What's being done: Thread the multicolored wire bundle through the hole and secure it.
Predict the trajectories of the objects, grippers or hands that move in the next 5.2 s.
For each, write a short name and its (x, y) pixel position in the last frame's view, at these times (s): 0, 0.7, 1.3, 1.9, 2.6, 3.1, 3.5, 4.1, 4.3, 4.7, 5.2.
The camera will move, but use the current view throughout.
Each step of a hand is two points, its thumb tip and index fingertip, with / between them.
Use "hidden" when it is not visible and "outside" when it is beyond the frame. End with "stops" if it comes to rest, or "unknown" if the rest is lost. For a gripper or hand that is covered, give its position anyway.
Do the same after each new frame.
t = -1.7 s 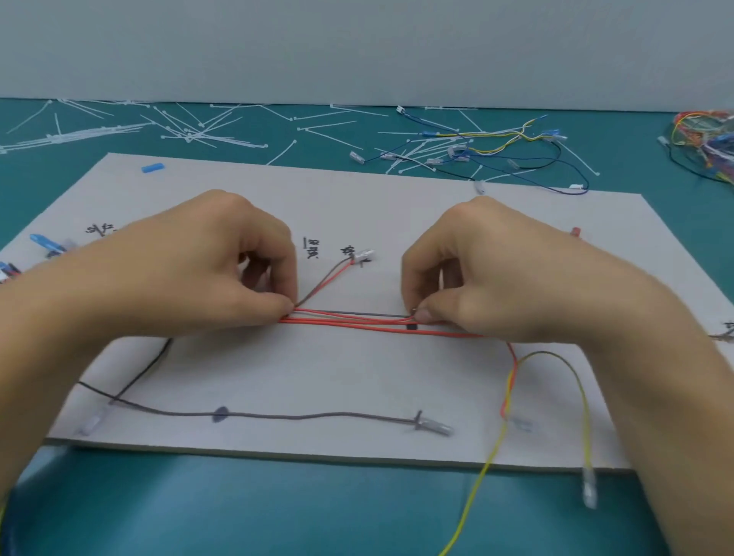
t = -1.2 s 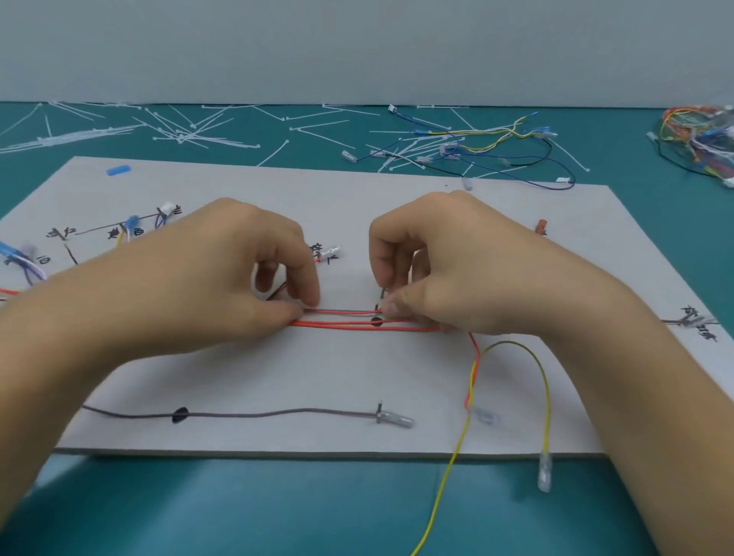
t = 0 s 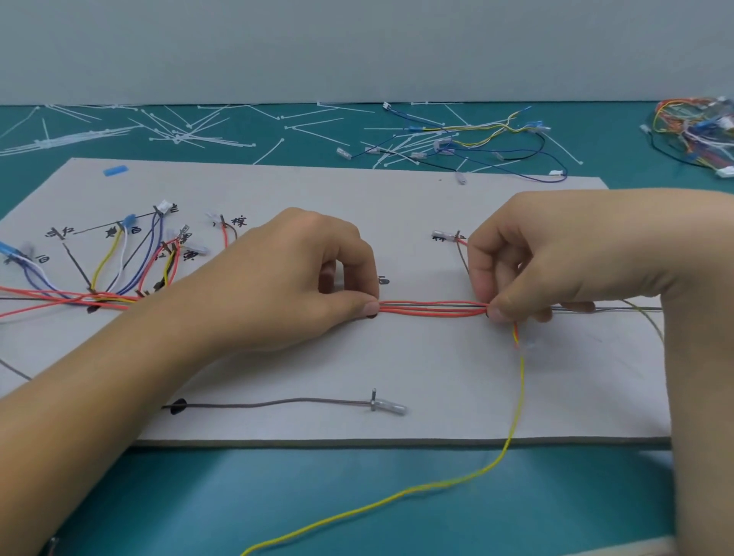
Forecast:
multicolored wire bundle: (401, 308) (403, 304) (342, 293) (338, 293) (176, 294) (161, 293) (164, 293) (170, 291) (166, 295) (143, 295) (194, 297)
white wiring board with pegs: (341, 282) (339, 280) (275, 270) (282, 270) stops
left hand: (381, 300)/(373, 303) (377, 301)/(371, 309) (301, 287)/(299, 291) (301, 293)/(311, 291) (397, 307)/(408, 314) (366, 294)/(379, 315) (380, 265)/(385, 278) (393, 281)/(394, 290) (396, 281)/(386, 284) (361, 243)/(348, 254) (175, 231)/(212, 222)
right hand: (493, 313)/(485, 303) (491, 303)/(489, 300) (424, 282)/(431, 285) (467, 287)/(460, 294) (435, 294)/(430, 306) (479, 261)/(474, 274) (480, 309)/(476, 319) (433, 275)/(461, 249) (402, 332)/(399, 285) (384, 291)/(395, 294) (389, 336)/(397, 345)

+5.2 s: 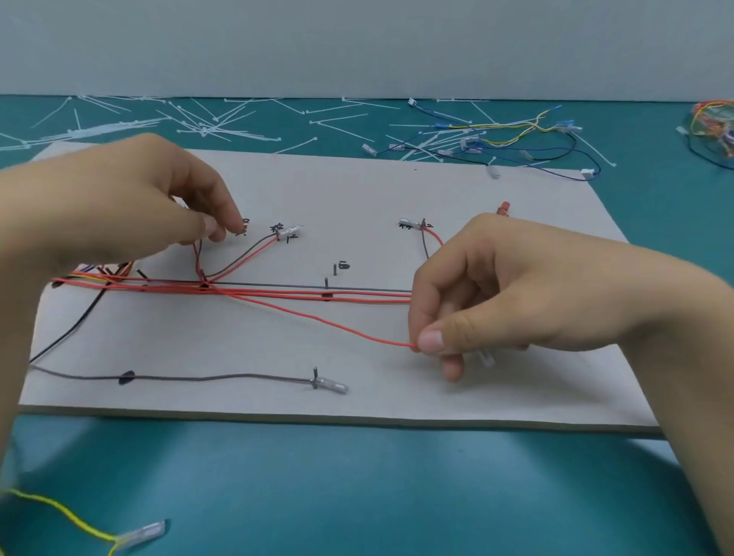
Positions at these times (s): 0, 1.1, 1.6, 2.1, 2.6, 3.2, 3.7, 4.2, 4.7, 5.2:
multicolored wire bundle: (229, 291) (177, 287) (223, 290) (224, 289) (223, 290) (224, 289) (332, 295) (355, 293) (354, 293) (319, 284)
left hand: (204, 224)/(241, 215) (383, 296)/(385, 292) (434, 301)/(449, 300) (423, 294)/(447, 291) (427, 294)/(443, 298) (427, 296)/(444, 297) (351, 251)/(355, 250) (334, 285)/(333, 271) (319, 278)/(326, 283) (435, 278)/(444, 276)
right hand: (423, 338)/(430, 347) (459, 291)/(460, 293) (474, 273)/(478, 293) (491, 265)/(483, 264) (480, 259)/(464, 261) (477, 259)/(468, 254) (466, 237)/(461, 251) (441, 286)/(449, 287) (454, 282)/(456, 287) (545, 257)/(551, 270)

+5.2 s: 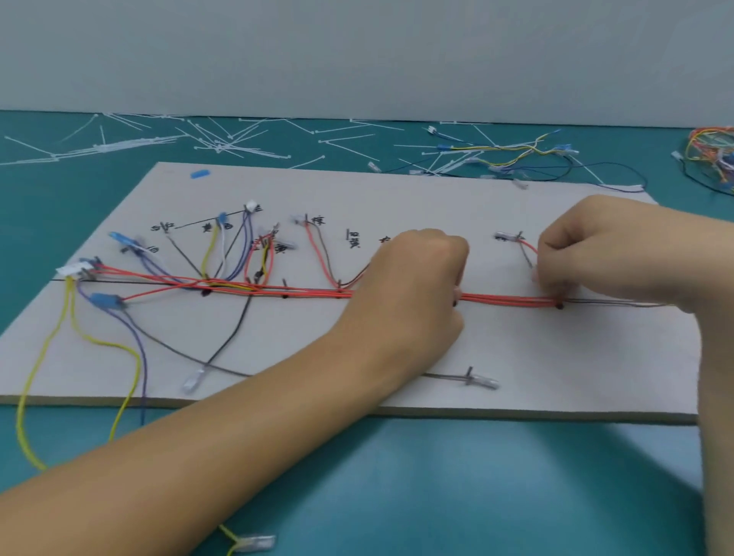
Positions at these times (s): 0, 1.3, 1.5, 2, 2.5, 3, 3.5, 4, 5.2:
multicolored wire bundle: (321, 293) (320, 294) (319, 295) (412, 295) (403, 295) (401, 296) (366, 293) (339, 285) (333, 287)
left hand: (432, 291)/(439, 289) (250, 286)/(263, 274) (237, 292)/(258, 287) (345, 279)/(355, 285) (230, 344)/(241, 321) (245, 377)/(230, 353) (339, 287)/(314, 292) (267, 283)/(259, 268) (213, 271)/(214, 247)
right hand: (537, 274)/(541, 287) (356, 273)/(352, 285) (359, 273)/(356, 284) (453, 279)/(447, 289) (462, 275)/(448, 287) (459, 273)/(447, 287) (370, 268)/(369, 261) (365, 284)/(355, 272) (360, 309)/(344, 295)

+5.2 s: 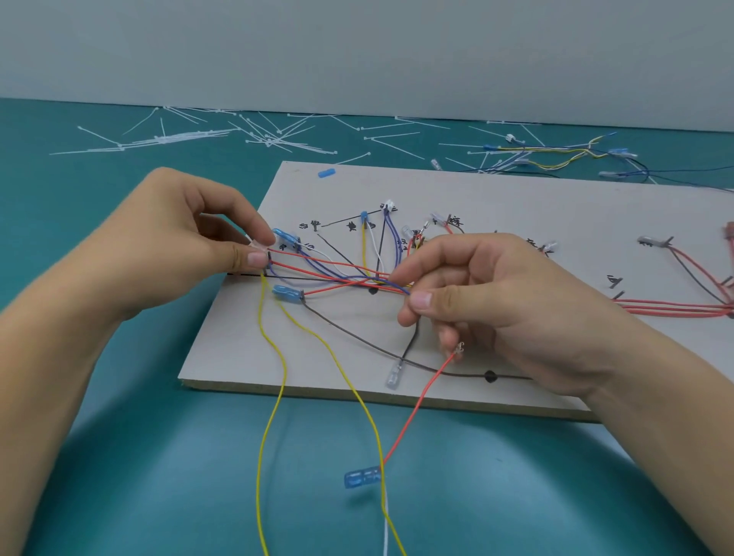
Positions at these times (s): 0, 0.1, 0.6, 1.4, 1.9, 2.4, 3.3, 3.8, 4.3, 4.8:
multicolored wire bundle: (384, 282) (384, 282) (396, 280) (397, 283) (400, 283) (395, 286) (398, 262) (426, 288) (425, 287) (439, 287)
left hand: (268, 260)/(271, 238) (269, 259)/(267, 237) (252, 255)/(264, 245) (258, 258)/(262, 247) (256, 257)/(257, 241) (258, 254)/(277, 246) (519, 414)/(503, 400) unknown
right hand: (412, 305)/(399, 291) (413, 305)/(399, 289) (431, 285)/(417, 274) (436, 284)/(425, 275) (430, 289)/(417, 283) (426, 306)/(419, 305) (453, 298)/(438, 276) (452, 287)/(460, 291) (447, 284)/(469, 283) (484, 241)/(491, 257)

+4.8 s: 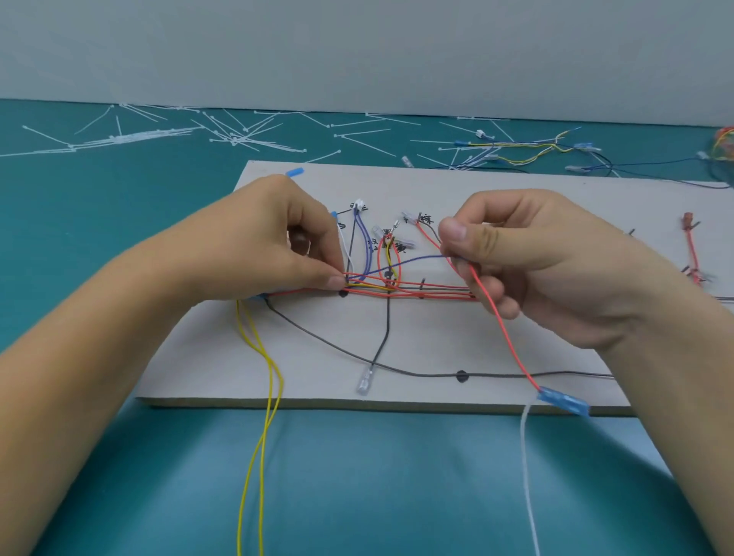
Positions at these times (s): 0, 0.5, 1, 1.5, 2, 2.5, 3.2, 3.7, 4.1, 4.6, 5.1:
left hand: (347, 279)/(342, 275) (333, 273)/(340, 274) (333, 269)/(337, 277) (330, 276)/(335, 281) (334, 274)/(333, 277) (329, 278)/(334, 283) (329, 280)/(332, 281) (342, 277)/(344, 280) (349, 284)/(320, 195) (297, 261)/(322, 205) (268, 210)/(282, 214)
right hand: (447, 241)/(457, 257) (471, 258)/(458, 254) (465, 260)/(457, 263) (467, 281)/(461, 285) (471, 317)/(460, 325) (461, 332)/(449, 329) (464, 224)/(473, 238) (446, 197)/(469, 224) (381, 166)/(415, 185) (339, 186)/(375, 199) (332, 192)/(361, 195)

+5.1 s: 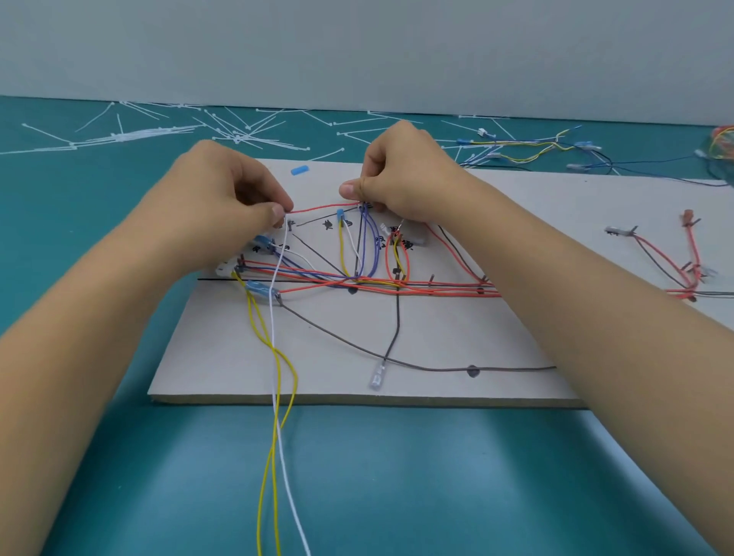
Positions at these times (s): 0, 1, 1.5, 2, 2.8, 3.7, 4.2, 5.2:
multicolored wire bundle: (419, 287) (267, 271) (344, 278) (385, 283) (426, 287) (431, 288) (417, 287) (407, 296)
white wiring board with pegs: (522, 274) (522, 274) (522, 274) (522, 274) (522, 274) (522, 274) (515, 271) (450, 275)
left hand: (276, 208)/(290, 211) (275, 233)/(293, 233) (287, 222)/(293, 216) (351, 258)/(367, 256) (403, 285)/(412, 279) (405, 278)/(404, 284) (377, 274)/(370, 280) (365, 287)/(409, 296)
right hand: (338, 190)/(367, 193) (307, 271)/(282, 283) (374, 281)/(369, 270) (411, 284)/(413, 283) (468, 276)/(476, 278) (493, 279)/(497, 280) (470, 273)/(464, 280) (494, 285)/(492, 280)

